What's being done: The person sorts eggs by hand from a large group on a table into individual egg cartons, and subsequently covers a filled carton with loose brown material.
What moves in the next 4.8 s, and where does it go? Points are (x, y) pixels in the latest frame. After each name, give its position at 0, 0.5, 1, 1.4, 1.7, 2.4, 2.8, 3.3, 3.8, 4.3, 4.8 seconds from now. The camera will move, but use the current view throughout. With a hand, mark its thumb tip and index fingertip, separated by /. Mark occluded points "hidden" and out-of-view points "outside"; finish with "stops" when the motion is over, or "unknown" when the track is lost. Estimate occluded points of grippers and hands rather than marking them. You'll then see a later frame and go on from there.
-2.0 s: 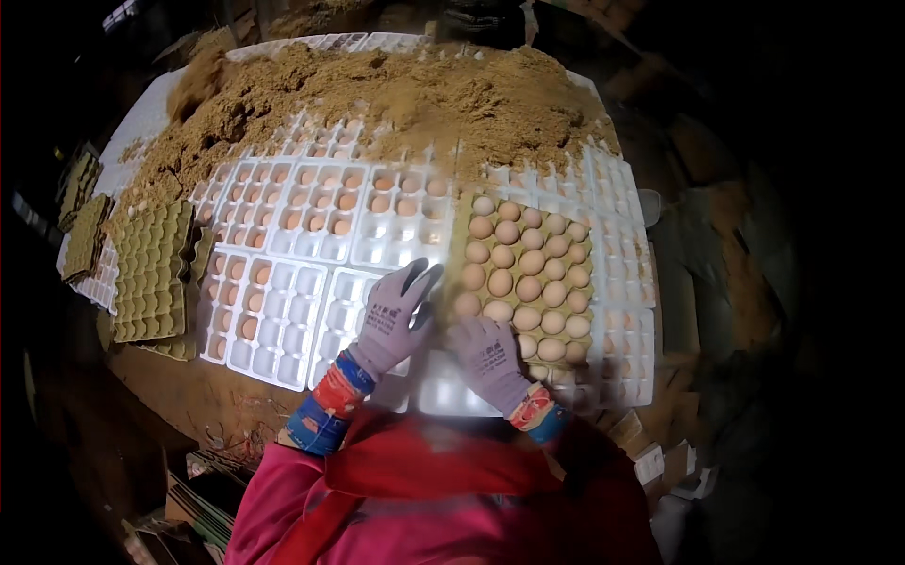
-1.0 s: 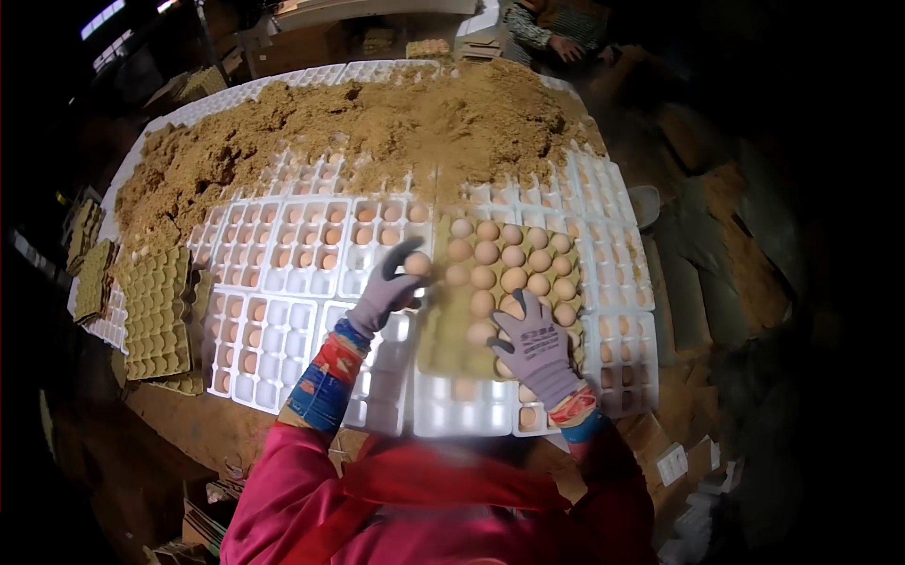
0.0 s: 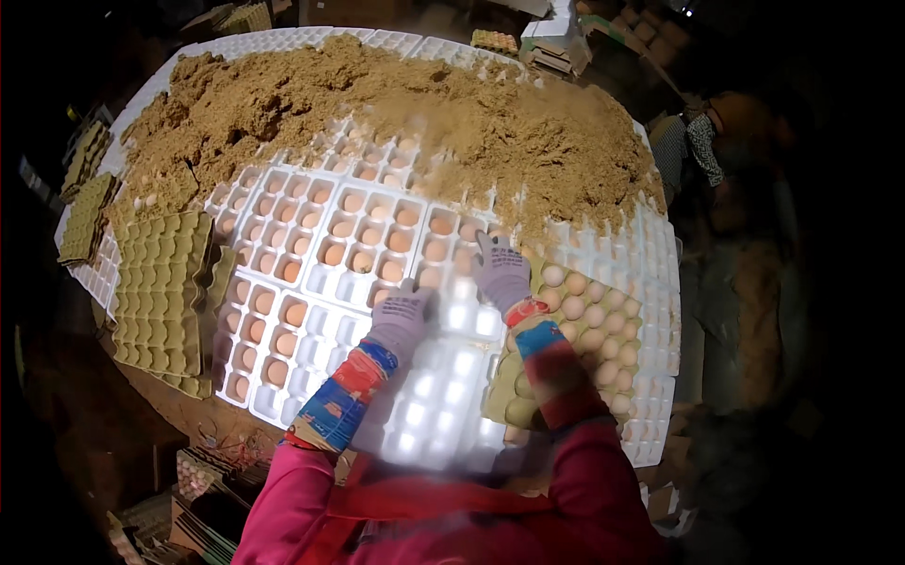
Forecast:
pale egg: (552, 273) (552, 273) (552, 273) (552, 273) (552, 273) (557, 249) (572, 264) hidden hidden hidden hidden
brown egg: hidden hidden hidden hidden (561, 330) (574, 299) (607, 308) hidden hidden hidden hidden
left hand: (432, 313)/(429, 284) (470, 316)/(478, 303) (446, 302)/(453, 273) (534, 324)/(553, 289) (509, 263)/(520, 242) (555, 255)/(558, 238) (567, 270)/(560, 247) (430, 365)/(419, 337) (389, 332)/(387, 310) (403, 381)/(405, 353) (442, 424)/(445, 396)
right hand: (472, 258)/(477, 242) (542, 277)/(541, 258) (601, 378)/(613, 360) (557, 375)/(567, 351) (575, 345)/(574, 335) (570, 309)/(579, 287) (599, 321)/(604, 300) (488, 299)/(488, 295) (482, 322)/(478, 319) (439, 379)/(433, 359) (517, 372)/(516, 342)

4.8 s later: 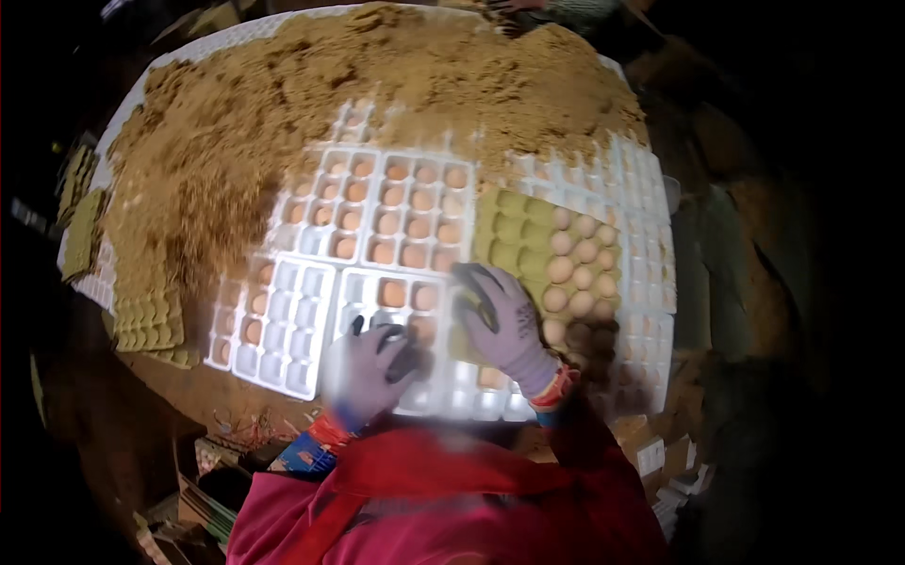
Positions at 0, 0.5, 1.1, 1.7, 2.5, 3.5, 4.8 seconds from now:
left hand: (410, 370)/(408, 340) (541, 320)/(565, 290) (549, 340)/(550, 304) (566, 260)/(565, 252) (306, 281)/(298, 260) (537, 270)/(549, 232) (577, 218)/(572, 206)
right hand: (467, 303)/(461, 271) (551, 369)/(554, 340) (571, 336)/(577, 317) (585, 311)/(590, 283) (339, 273)/(336, 247) (580, 292)/(581, 270) (632, 225)/(632, 217)

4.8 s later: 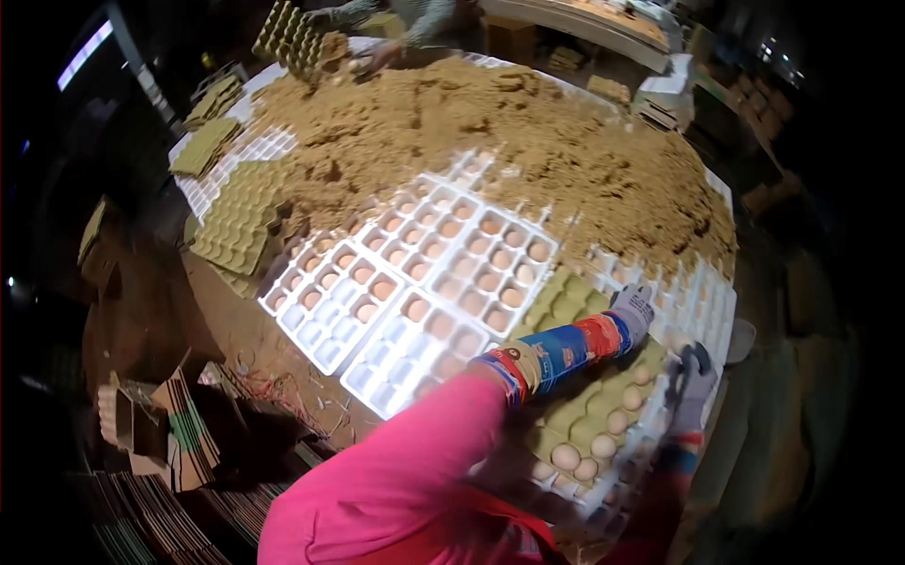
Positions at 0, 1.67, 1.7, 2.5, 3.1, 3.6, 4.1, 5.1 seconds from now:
brown egg: hidden (644, 373) (644, 373) (663, 381) (670, 340) hidden hidden hidden
brown egg: hidden (633, 397) (633, 397) (643, 373) (663, 385) (368, 380) (424, 346) hidden
pale egg: (585, 469) (585, 469) (585, 469) (589, 462) (609, 436) (309, 320) (337, 349) hidden
left hand: (637, 332)/(638, 320) (500, 449)/(534, 423) (524, 468)/(565, 446) (593, 480)/(610, 453) (599, 444)/(605, 425) (309, 330)/(302, 307) (325, 339)/(349, 333) (504, 392)/(491, 338)
right hand: (683, 356)/(687, 349) (617, 422)/(628, 420) (623, 418)/(635, 420) (648, 390)/(666, 363) (666, 346)/(660, 343) (371, 401)/(377, 369) (427, 353)/(437, 329) (612, 433)/(630, 421)

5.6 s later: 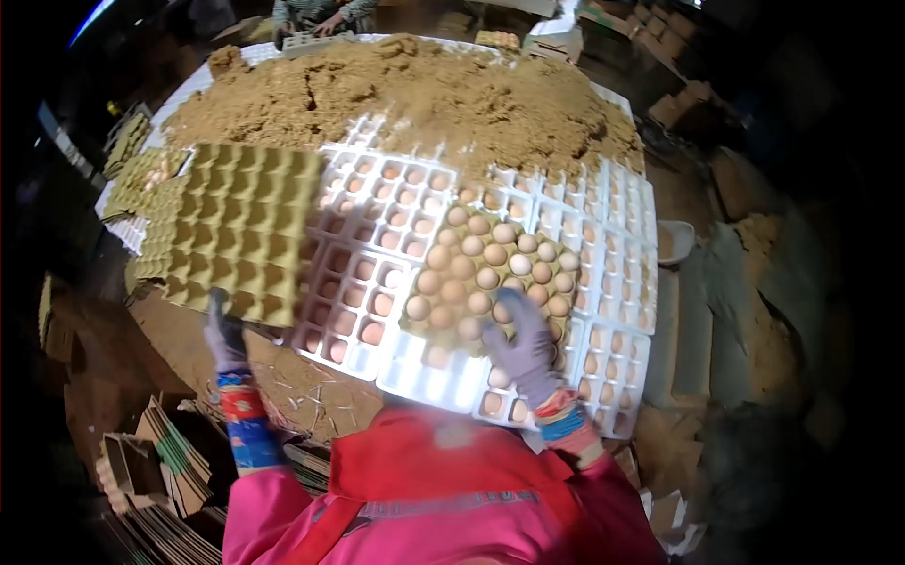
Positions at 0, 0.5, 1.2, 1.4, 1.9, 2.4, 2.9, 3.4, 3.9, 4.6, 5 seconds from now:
green pulp egg tray: (492, 282) (502, 292) (604, 343) stops
brown egg: hidden hidden hidden hidden (610, 375) (603, 357) (570, 349) (508, 257) (436, 313) hidden hidden
left hand: (215, 299)/(221, 287) (450, 271)/(426, 248) (559, 354)/(561, 322) (522, 397)/(547, 366) (553, 347)/(546, 326) (555, 344)/(564, 339) (534, 353)/(527, 322) (481, 250)/(476, 228) (404, 263)/(406, 245) (487, 336)/(495, 299) (552, 321)/(551, 298)
right hand: (485, 322)/(499, 295) (557, 300)/(568, 309) (646, 365)/(663, 356) (585, 388)/(600, 363) (622, 375)/(617, 365) (610, 370)/(614, 343) (568, 360)/(576, 341) (502, 269)/(519, 247) (433, 327)/(437, 296) (529, 359)/(539, 339) (635, 338)/(631, 327)

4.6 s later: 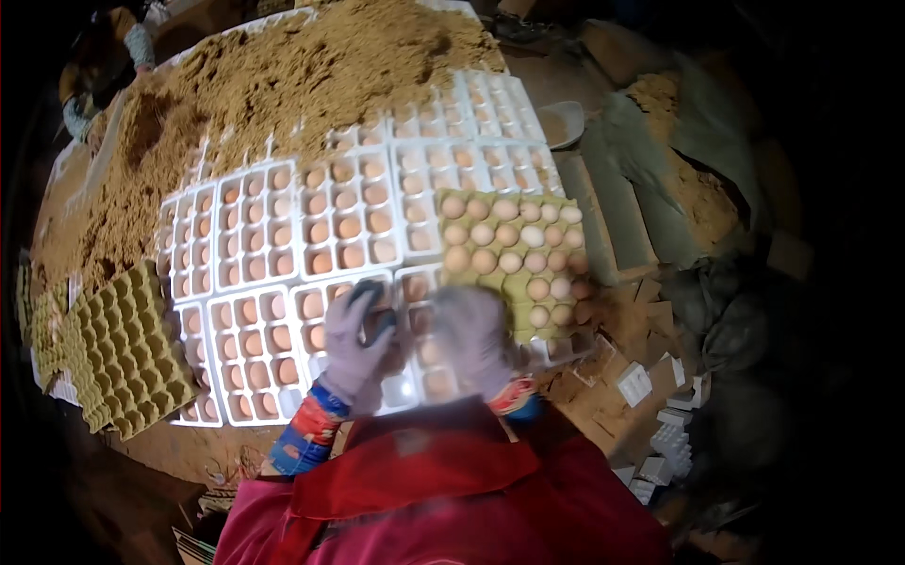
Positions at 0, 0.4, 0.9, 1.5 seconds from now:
left hand: (386, 328)/(374, 288) (449, 275)/(436, 251) (469, 285)/(462, 246) (415, 262)/(398, 250)
right hand: (442, 329)/(441, 306) (549, 252)/(539, 241) (533, 229)/(514, 210) (489, 245)/(494, 221)

